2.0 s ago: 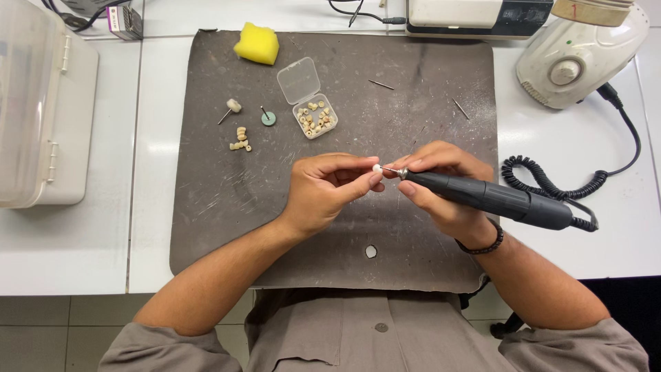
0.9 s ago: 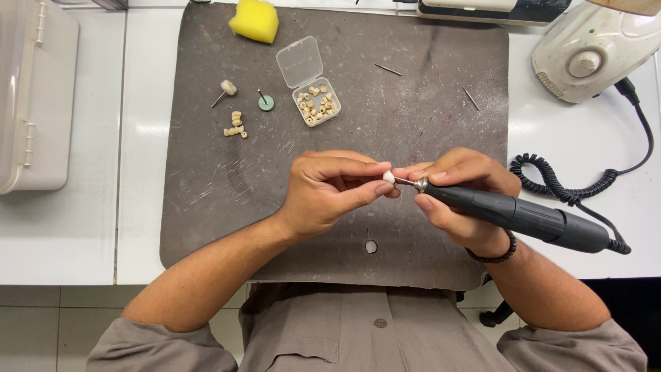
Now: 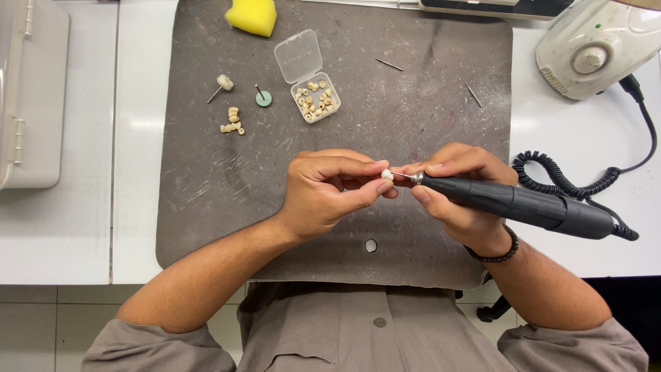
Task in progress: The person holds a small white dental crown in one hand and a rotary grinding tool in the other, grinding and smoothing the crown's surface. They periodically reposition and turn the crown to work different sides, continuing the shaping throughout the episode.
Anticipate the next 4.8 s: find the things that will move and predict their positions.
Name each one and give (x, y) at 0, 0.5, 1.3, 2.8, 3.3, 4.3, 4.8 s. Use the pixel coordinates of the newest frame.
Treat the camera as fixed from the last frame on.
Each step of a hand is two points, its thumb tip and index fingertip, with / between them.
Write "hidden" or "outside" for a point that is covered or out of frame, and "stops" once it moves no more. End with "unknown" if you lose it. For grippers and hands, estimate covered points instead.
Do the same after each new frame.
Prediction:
small white dental crown: (387, 175) (383, 176) (386, 181) (381, 184) (378, 184) stops
black rotary grinding handpiece: (513, 203) (511, 204) (514, 216) (509, 221) (508, 228) (498, 222) (499, 223)
left hand: (379, 185)/(386, 172) (376, 186)/(384, 172) (379, 191)/(386, 176) (375, 194)/(381, 180) (375, 192)/(379, 180) (371, 191)/(373, 177) (371, 192)/(373, 178)
right hand: (419, 186)/(433, 172) (415, 187)/(428, 173) (417, 195)/(431, 179) (413, 197)/(429, 182) (413, 201)/(428, 185) (405, 198)/(418, 182) (405, 197)/(418, 181)

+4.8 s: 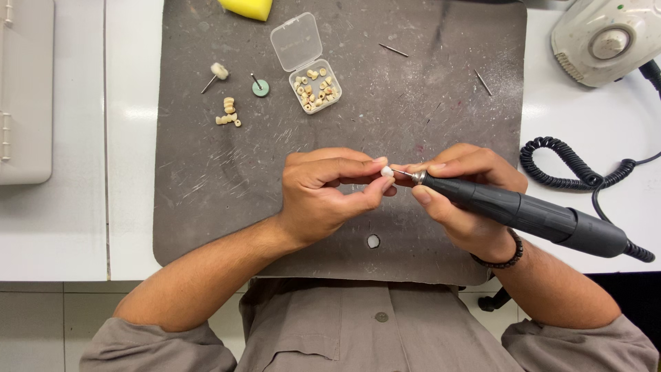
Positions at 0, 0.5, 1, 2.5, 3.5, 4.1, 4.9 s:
small white dental crown: (387, 172) (389, 173) (396, 165) (384, 176) (388, 185) stops
black rotary grinding handpiece: (518, 210) (524, 218) (477, 228) (531, 217) (519, 233) (522, 231) (524, 229)
left hand: (385, 179)/(388, 165) (379, 179)/(396, 165) (383, 172)/(398, 160) (386, 187)/(382, 166) (389, 195)/(381, 179) stops
right hand: (419, 184)/(434, 168) (453, 187)/(454, 150) (407, 182)/(437, 156) (434, 192)/(440, 175) (414, 207)/(432, 185) stops

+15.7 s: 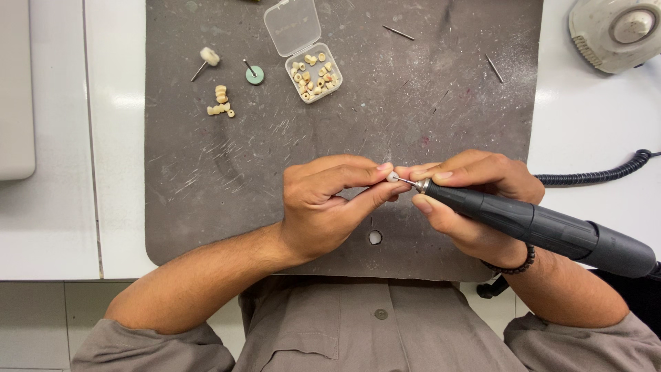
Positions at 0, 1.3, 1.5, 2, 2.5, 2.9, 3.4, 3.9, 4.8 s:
small white dental crown: (393, 177) (392, 173) (393, 173) (397, 190) (396, 189) (394, 187) (395, 187) (393, 187) (395, 194)
black rotary grinding handpiece: (533, 224) (532, 219) (532, 219) (533, 255) (533, 256) (531, 253) (532, 251) (532, 251) (536, 257)
left hand: (393, 189)/(390, 171) (392, 183)/(389, 168) (395, 183)/(390, 168) (396, 200)/(391, 184) (395, 199)/(391, 185) (394, 199)/(390, 183) (395, 199)/(391, 183) (394, 199)/(390, 183) (396, 206)/(390, 190)
right hand: (422, 195)/(443, 175) (421, 187)/(442, 172) (422, 185)/(442, 172) (422, 217)/(448, 194) (420, 217)/(444, 194) (420, 217)/(443, 194) (419, 213)/(444, 192) (418, 214)/(443, 191) (424, 220)/(450, 197)

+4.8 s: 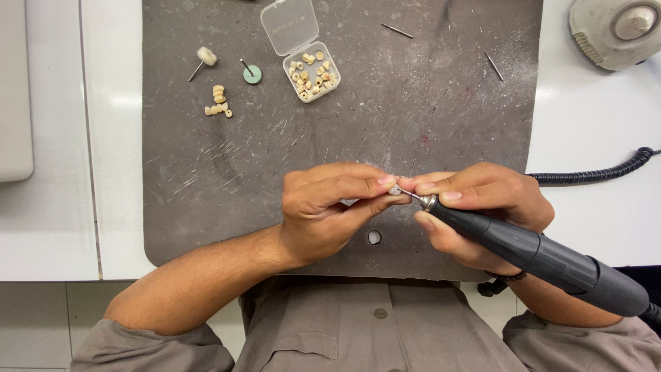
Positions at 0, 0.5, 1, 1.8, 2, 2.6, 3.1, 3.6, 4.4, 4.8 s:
small white dental crown: (395, 190) (394, 191) (392, 187) (391, 167) (396, 165) stops
black rotary grinding handpiece: (536, 252) (533, 255) (530, 251) (529, 208) (534, 210) (538, 214) stops
left hand: (396, 202)/(389, 185) (394, 201)/(388, 187) (391, 197)/(386, 183) (393, 178)/(390, 156) (393, 182)/(394, 156) (391, 179)/(397, 164) (390, 180)/(397, 165) stops
right hand: (424, 215)/(450, 192) (418, 217)/(443, 195) (418, 216)/(440, 193) (431, 175)/(451, 159) (434, 174)/(457, 158) (431, 176)/(453, 162) stops

